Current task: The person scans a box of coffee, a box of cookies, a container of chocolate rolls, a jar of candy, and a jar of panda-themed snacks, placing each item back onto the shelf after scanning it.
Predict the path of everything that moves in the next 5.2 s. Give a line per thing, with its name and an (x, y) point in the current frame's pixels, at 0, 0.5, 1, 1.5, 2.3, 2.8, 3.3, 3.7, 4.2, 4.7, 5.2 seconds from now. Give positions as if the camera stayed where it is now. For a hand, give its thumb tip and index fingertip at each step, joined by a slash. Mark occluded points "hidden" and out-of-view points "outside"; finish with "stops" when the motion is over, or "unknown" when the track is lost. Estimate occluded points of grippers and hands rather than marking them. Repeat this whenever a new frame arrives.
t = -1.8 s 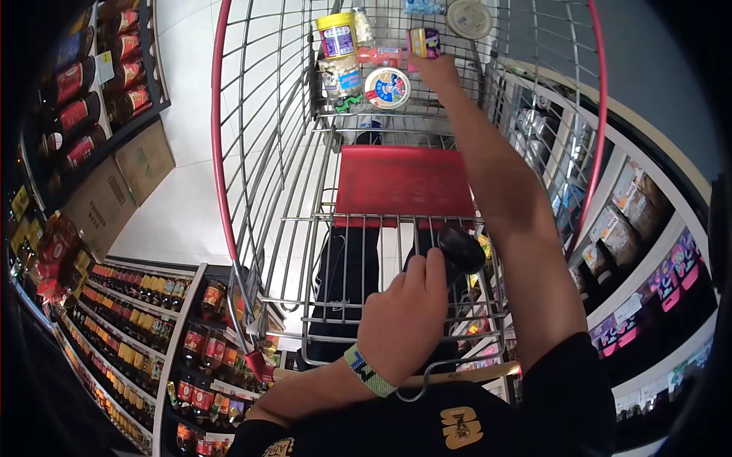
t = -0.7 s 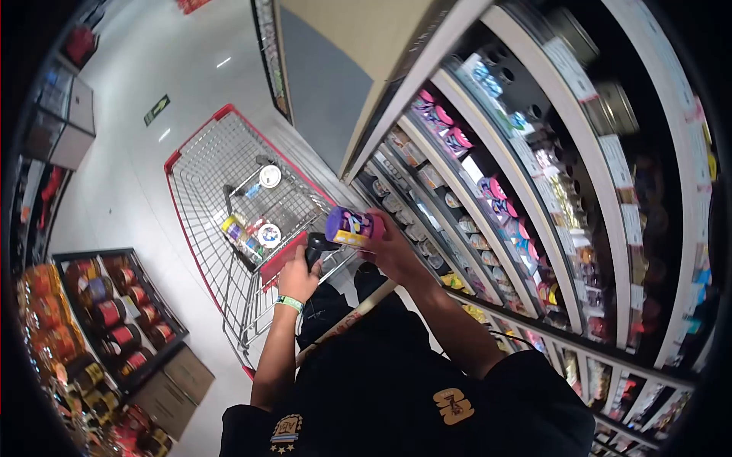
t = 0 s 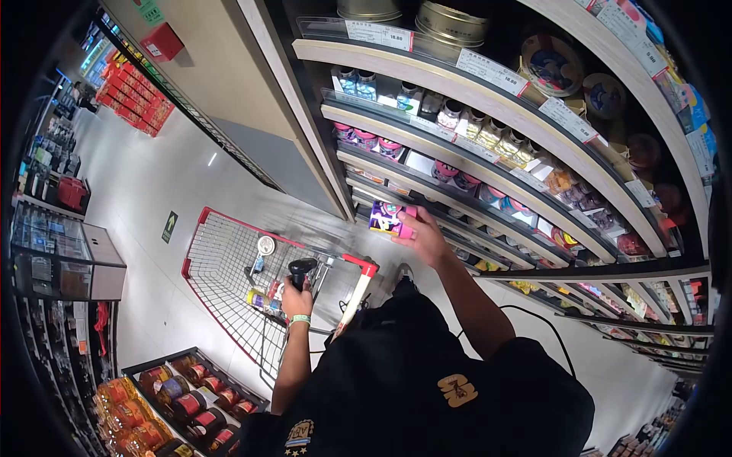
black handheld barcode scanner: (301, 271) (285, 262) (317, 260) (313, 271) (272, 297) (235, 348) (248, 347) (265, 334) (297, 332) (305, 336) (269, 323)
wire shopping cart with red trim: (265, 283) (265, 283) (265, 283) (265, 283) (258, 282) (261, 288) (265, 292) (282, 284) stops
purple candy jar with pink lid: (392, 219) (420, 167) (417, 160) hidden hidden hidden hidden hidden hidden hidden hidden
red candy jar with yellow lid: (256, 298) (256, 298) (256, 298) (256, 298) (256, 298) (256, 298) (256, 298) (256, 298) (270, 306) (277, 302) (277, 305)
left hand: (308, 281)/(294, 277) (297, 279)/(285, 272) (329, 277)/(323, 278) (325, 289)/(323, 290) (288, 297)/(291, 300) (247, 342)/(250, 341) (258, 344)/(259, 343) (272, 334)/(273, 338) (304, 344)/(298, 342) (313, 346)/(308, 346) (277, 325)/(282, 325)
right hand: (405, 214)/(406, 205) (427, 184)/(415, 165) (427, 157)/(424, 138) (405, 182)/(401, 156) (350, 264)/(348, 254) (366, 268)/(363, 260) (359, 266)/(342, 252) (290, 297)/(279, 293) (276, 308)/(268, 297) (273, 305)/(275, 294) (287, 294)/(288, 288)

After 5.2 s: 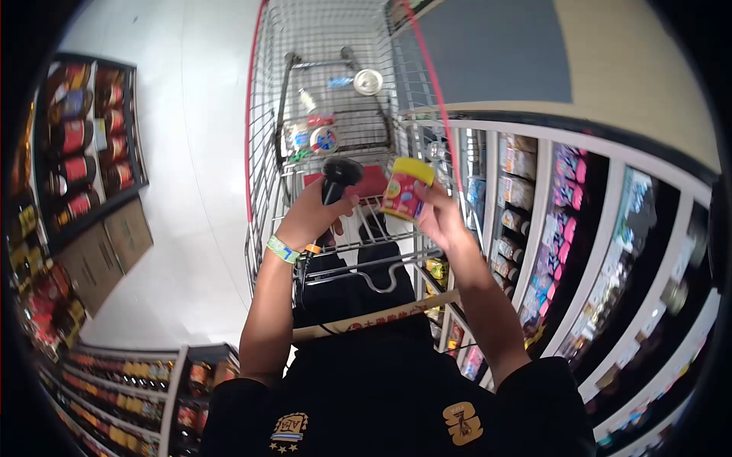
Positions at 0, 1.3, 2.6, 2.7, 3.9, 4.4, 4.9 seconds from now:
black handheld barcode scanner: (339, 177) (541, 335) (524, 351) (523, 350) (516, 344) (522, 332) (522, 310)
red candy jar with yellow lid: (407, 190) (540, 373) (547, 372) (546, 367) hidden hidden hidden
left hand: (360, 202)/(349, 197) (528, 353)/(531, 337) (512, 360)/(520, 355) (510, 362)/(518, 353) (503, 357)/(511, 347) (507, 349)/(515, 337) (508, 335)/(515, 317)
right hand: (420, 186)/(407, 167) (526, 355)/(528, 342) (530, 346)/(538, 353) (530, 343)/(538, 349) (521, 345)/(533, 340) (508, 328)/(506, 328) (488, 308)/(492, 302)

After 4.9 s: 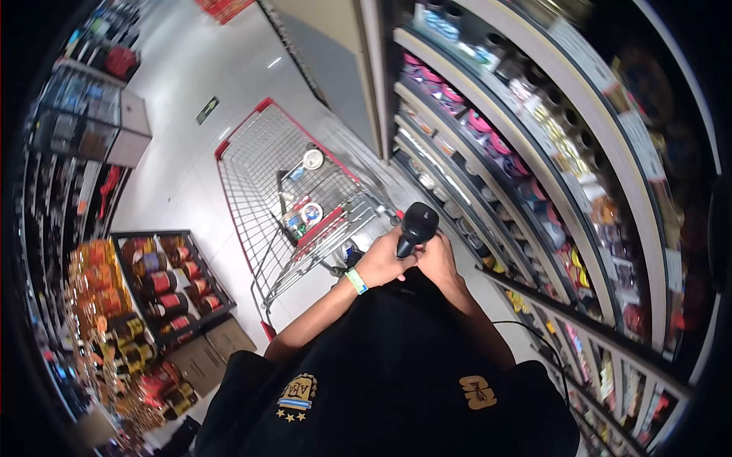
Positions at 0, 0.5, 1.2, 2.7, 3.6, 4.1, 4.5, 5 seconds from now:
black handheld barcode scanner: (416, 226) (247, 217) (260, 249) (254, 230) (434, 219) (467, 183) (463, 207) (444, 200)
wire shopping cart with red trim: (297, 200) (276, 197) (284, 193) stops
clear panda snack jar with green toy car: (294, 223) (294, 223) (294, 223) (309, 205) (445, 273) (486, 233) (492, 245) (480, 228)
left hand: (418, 259)/(422, 239) (264, 227)/(256, 223) (268, 253)/(269, 254) (264, 237)/(263, 235) (438, 257)/(438, 230) (472, 220)/(471, 210) (459, 235)/(465, 227) (437, 225)/(443, 225)
right hand: (414, 250)/(414, 242) (370, 228)/(360, 216) (296, 240)/(295, 235) (300, 198)/(310, 199) (461, 276)/(444, 251) (531, 265)/(532, 228) (537, 259)/(535, 228) (529, 234)/(527, 200)

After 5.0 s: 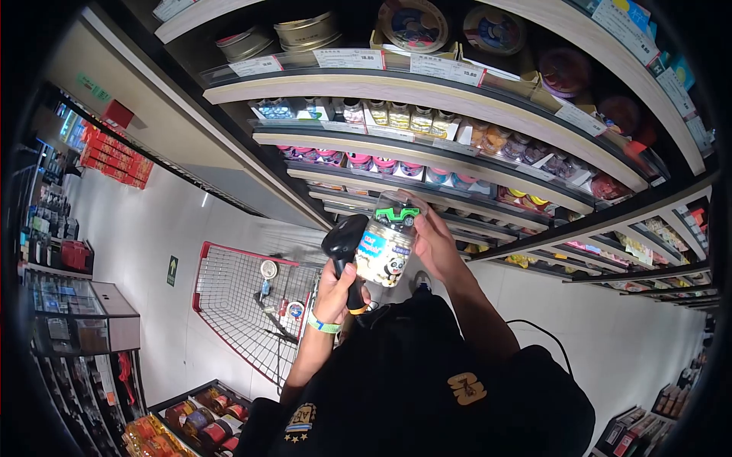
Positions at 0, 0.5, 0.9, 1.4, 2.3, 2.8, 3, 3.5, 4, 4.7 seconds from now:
black handheld barcode scanner: (344, 241) (326, 238) (321, 238) (317, 240) (316, 250) (317, 251) (321, 249) (327, 246) (316, 250) (309, 261)
clear panda snack jar with green toy car: (387, 240) (368, 234) (365, 234) (364, 238) (355, 251) (358, 251) (362, 249) (370, 245) (359, 253) (352, 268)
left hand: (347, 262)/(360, 258) (348, 265)/(344, 247) (347, 270)/(342, 249) (349, 275)/(340, 251) (349, 285)/(340, 264) (351, 286)/(344, 269) (352, 282)/(344, 268) (338, 279)/(340, 261) (320, 258)/(333, 257) (325, 264)/(330, 269)
right hand: (418, 217)/(405, 193) (390, 215)/(382, 186) (384, 224)/(375, 196) (385, 228)/(375, 203) (377, 239)/(362, 226) (378, 237)/(365, 228) (384, 236)/(368, 225) (392, 232)/(376, 226) (376, 262)/(380, 211) (362, 268)/(366, 233)

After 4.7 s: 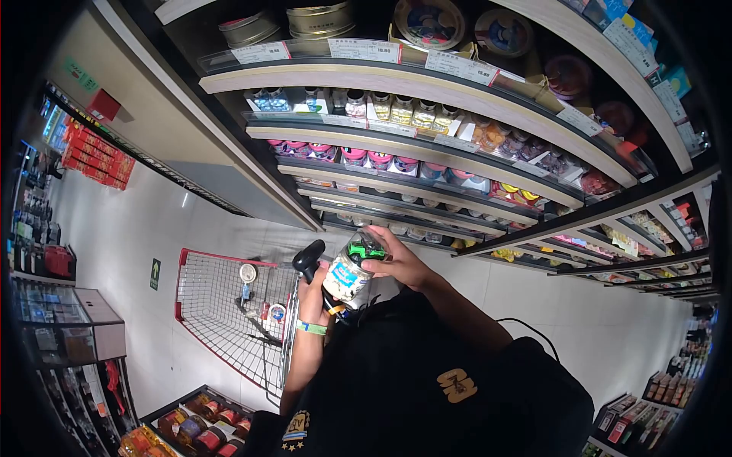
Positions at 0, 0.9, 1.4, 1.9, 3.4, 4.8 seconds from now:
black handheld barcode scanner: (309, 259) (343, 304) (356, 300) (380, 286) (511, 309) (584, 290)
wire shopping cart with red trim: (242, 311) (258, 303) (279, 302) (313, 319) (481, 330) (496, 326)
clear panda snack jar with green toy car: (355, 265) (395, 256) (459, 251) (497, 293) (564, 296) (644, 222)
left hand: (326, 262)/(330, 267) (337, 323)/(337, 309) (350, 314)/(354, 300) (381, 307)/(370, 295) (514, 326)/(509, 314) (586, 306)/(584, 299)
right hand: (367, 264)/(368, 229) (409, 260)/(412, 221) (480, 256)/(475, 220) (519, 303)/(515, 267) (583, 302)/(582, 271) (646, 230)/(662, 225)

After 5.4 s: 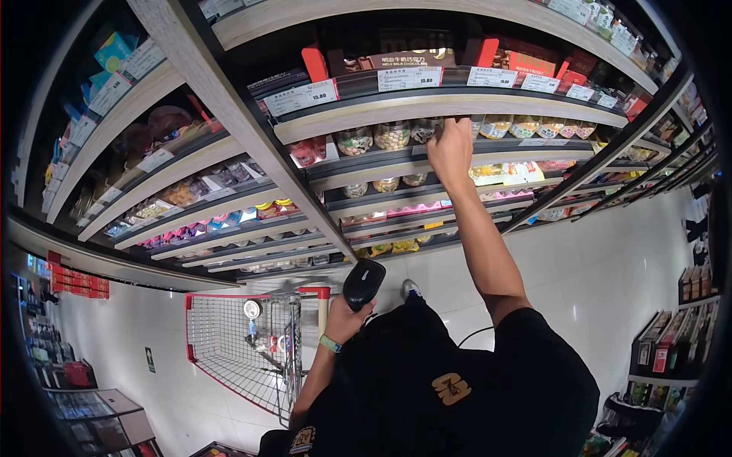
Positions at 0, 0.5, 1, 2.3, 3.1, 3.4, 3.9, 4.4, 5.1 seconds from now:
black handheld barcode scanner: (363, 283) (347, 287) (290, 305) (264, 378) (263, 379) (261, 380) (256, 377) (250, 374) (228, 362)
wire shopping cart with red trim: (252, 343) (252, 343) (252, 343) (233, 363) (230, 371) (228, 370) (219, 364) (214, 362) (197, 348)
left hand: (374, 303)/(374, 291) (363, 300)/(362, 295) (310, 312)/(308, 309) (275, 387)/(268, 386) (276, 387)/(266, 387) (273, 388)/(264, 388) (267, 387)/(258, 383) (261, 384)/(252, 381) (238, 369)/(232, 370)
right hand: (442, 133)/(445, 111) (386, 282)/(377, 267) (356, 281)/(346, 273) (307, 296)/(306, 284) (302, 296)/(306, 286) (303, 298)/(307, 287) (294, 296)/(299, 286) (287, 295)/(290, 287) (258, 279)/(258, 272)

